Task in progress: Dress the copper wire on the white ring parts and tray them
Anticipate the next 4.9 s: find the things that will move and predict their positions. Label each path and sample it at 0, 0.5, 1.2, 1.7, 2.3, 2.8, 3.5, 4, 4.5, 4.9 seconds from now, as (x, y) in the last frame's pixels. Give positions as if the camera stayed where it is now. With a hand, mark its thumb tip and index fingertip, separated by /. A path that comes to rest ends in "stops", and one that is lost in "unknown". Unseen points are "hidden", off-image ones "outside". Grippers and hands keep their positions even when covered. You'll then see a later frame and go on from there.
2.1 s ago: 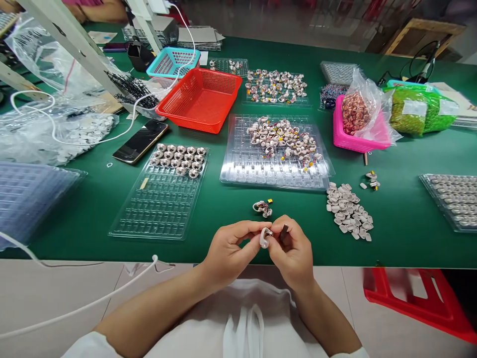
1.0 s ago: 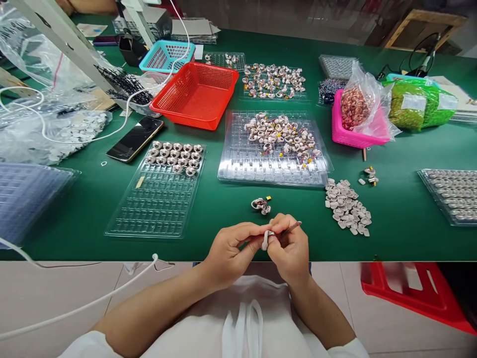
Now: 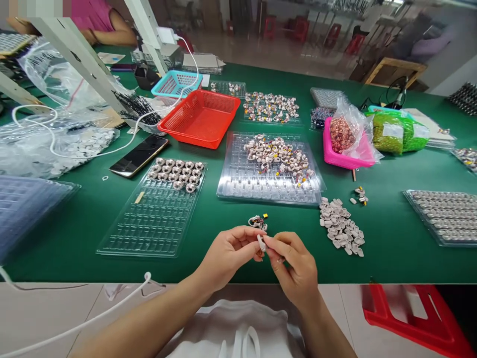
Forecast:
white ring part: (261, 245) (262, 248) (256, 248) (255, 250) (263, 253) (259, 256) (264, 249) (258, 245) (252, 240) (254, 246)
metal tweezers: (282, 262) (282, 264) (280, 249) (279, 256) (284, 249) (277, 250) (281, 241) (294, 244) (323, 255) (304, 272)
left hand: (269, 246)/(267, 240) (270, 249)/(267, 242) (260, 247)/(260, 241) (262, 249)/(262, 242) (259, 252)/(271, 244) (258, 254)/(267, 251) (262, 255)/(265, 246) (264, 245)/(261, 242) (258, 239)/(258, 234) (257, 241)/(258, 238)
right hand: (272, 253)/(263, 240) (272, 254)/(262, 249) (261, 252)/(261, 257) (263, 252)/(260, 259) (268, 251)/(269, 255) (264, 256)/(267, 254) (265, 248)/(267, 249) (284, 244)/(276, 248) (301, 247)/(294, 241) (285, 268)/(284, 258)

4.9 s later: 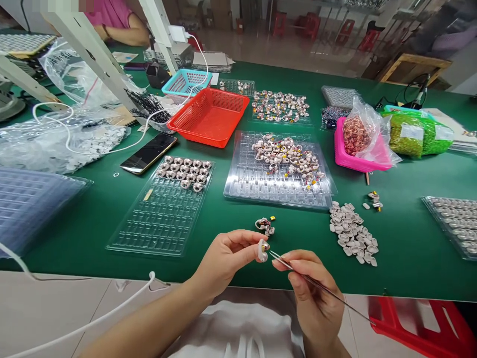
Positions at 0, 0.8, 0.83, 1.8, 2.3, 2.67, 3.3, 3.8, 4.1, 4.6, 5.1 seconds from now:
white ring part: (262, 251) (262, 250) (262, 251) (266, 257) (277, 252) (273, 247) (268, 243) (263, 251) (256, 245) (259, 244) (256, 241)
metal tweezers: (317, 283) (311, 269) (311, 268) (326, 307) (308, 324) (381, 274) (330, 256) (285, 251) (280, 262) (293, 255) (293, 257)
small white plastic cover: hidden hidden hidden hidden hidden (365, 251) (311, 247) (272, 242) (268, 250) (264, 252) (267, 254)
left hand: (266, 247)/(266, 242) (265, 247)/(266, 242) (265, 248)/(266, 242) (269, 254)/(270, 251) (281, 250)/(278, 250) (276, 245)/(276, 249) (275, 242)/(275, 241) (268, 248)/(271, 246) (263, 244)/(264, 244) (264, 244)/(266, 242) (261, 240)/(264, 238)
right hand: (295, 277)/(295, 268) (287, 265)/(286, 257) (288, 264)/(287, 256) (295, 282)/(278, 283) (293, 288)/(276, 282) (363, 262)/(351, 250) (314, 251)/(313, 257) (276, 250)/(272, 240) (274, 255)/(269, 251) (270, 255)/(266, 252) (273, 256)/(271, 254)

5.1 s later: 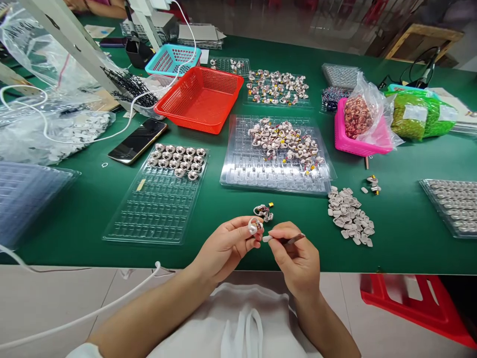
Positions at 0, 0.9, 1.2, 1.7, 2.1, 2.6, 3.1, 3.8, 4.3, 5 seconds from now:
white ring part: (254, 227) (258, 225) (259, 226) (263, 230) (266, 234) (268, 239) (271, 243) (271, 244) (276, 248) (267, 251)
metal tweezers: (292, 241) (273, 253) (268, 254) (281, 253) (290, 252) (292, 236) (291, 240) (287, 235) (287, 237) (288, 248)
small white plastic cover: (266, 239) hidden hidden hidden (273, 241) (273, 239) (272, 236) (274, 239) (275, 243) (269, 246)
left hand: (260, 225)/(262, 223) (263, 225)/(264, 218) (265, 224)/(264, 220) (270, 228)/(268, 223) (270, 231)/(269, 227) (274, 236)/(272, 233) (272, 240)/(277, 231) (266, 243)/(279, 233) (267, 247)/(281, 236) (261, 247)/(277, 240)
right hand: (272, 241)/(270, 238) (272, 245)/(266, 230) (272, 245)/(265, 229) (275, 245)/(266, 234) (276, 246)/(271, 242) (278, 240)/(275, 238) (277, 243)/(276, 241) (276, 241)/(271, 235) (275, 245)/(272, 241) (271, 246)/(269, 247)

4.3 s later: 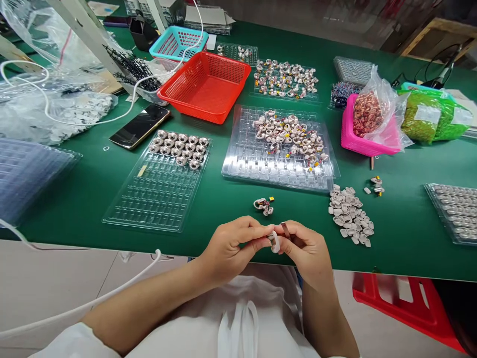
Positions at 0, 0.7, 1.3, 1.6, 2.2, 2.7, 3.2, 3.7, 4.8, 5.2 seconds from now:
white ring part: (274, 242) (265, 244) (270, 250) (282, 246) (277, 247) (260, 233) (159, 152) (162, 164) (171, 160) (171, 160)
metal tweezers: (286, 232) (287, 243) (286, 251) (300, 240) (300, 242) (273, 241) (273, 230) (283, 231) (288, 219) (298, 216)
white ring part: (268, 211) (268, 211) (268, 211) (268, 211) (268, 211) (268, 211) (268, 211) (268, 211) (279, 218) (277, 215)
white ring part with yellow tab: (261, 204) (261, 204) (261, 204) (261, 204) (261, 204) (261, 204) (261, 204) (261, 204) (270, 216) (267, 209)
left hand: (265, 240)/(280, 230) (259, 239)/(277, 234) (270, 248)/(258, 230) (285, 276)/(289, 230) (278, 263)/(288, 231) (257, 245)/(263, 241) (157, 159)/(166, 159) (162, 165)/(171, 163) (264, 219)/(272, 218) (263, 212)/(270, 209)
right hand: (274, 239)/(270, 235) (269, 239)/(267, 240) (268, 250)/(259, 244) (279, 245)/(267, 247) (274, 245)/(264, 244) (262, 237)/(256, 228) (271, 231)/(262, 219) (281, 233)/(273, 223) (282, 220)/(279, 217) (295, 217)/(289, 212)

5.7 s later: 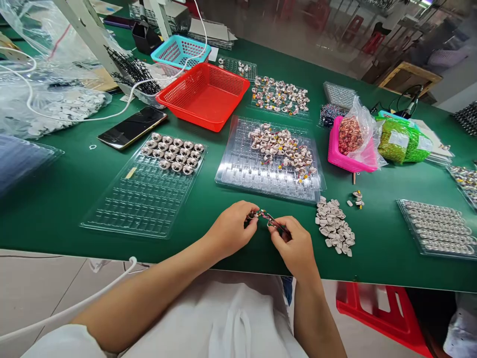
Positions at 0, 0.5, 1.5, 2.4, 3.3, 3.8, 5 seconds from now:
metal tweezers: (277, 224) (286, 223) (282, 238) (282, 239) (275, 240) (275, 235) (276, 235)
white ring part: (272, 227) (279, 225) (268, 228) (265, 247) (263, 239) stops
left hand: (255, 218)/(260, 215) (254, 218)/(264, 213) (267, 236)/(269, 221) (262, 241)/(263, 236) (259, 236)/(269, 232) (259, 235)/(264, 227) (262, 239)/(259, 233)
right hand: (274, 228)/(270, 228) (281, 225)/(277, 221) (272, 236)/(271, 232) (270, 246)/(268, 243) (268, 244)/(265, 241) (267, 239)/(263, 240) (268, 240)/(265, 242)

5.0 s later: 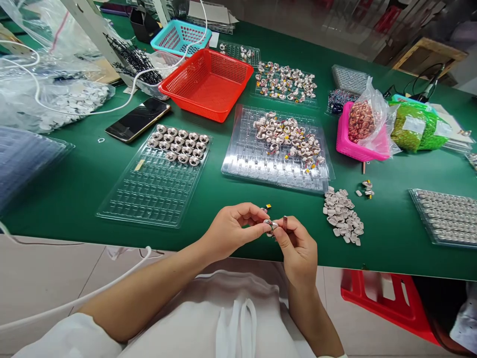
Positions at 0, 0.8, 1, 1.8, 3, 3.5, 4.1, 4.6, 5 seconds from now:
metal tweezers: (285, 224) (292, 241) (289, 241) (289, 239) (289, 231) (288, 235) (290, 244) (289, 251) hidden
white ring part: (271, 228) (270, 232) (270, 225) (272, 223) (274, 228) (274, 229) (267, 240) (266, 250) (266, 241)
left hand: (271, 227)/(268, 222) (265, 226)/(272, 224) (265, 224)/(272, 220) (268, 224)/(274, 221) (272, 228)/(277, 226) (272, 229)/(280, 227) (272, 242)/(274, 235) (269, 257)/(266, 243) (270, 244)/(273, 243)
right hand: (276, 228)/(273, 230) (276, 234)/(270, 230) (276, 232)/(271, 226) (275, 229)/(272, 224) (275, 232)/(275, 228) (275, 233)/(274, 230) (271, 243)/(269, 242) (266, 251)/(262, 249) (278, 240)/(266, 237)

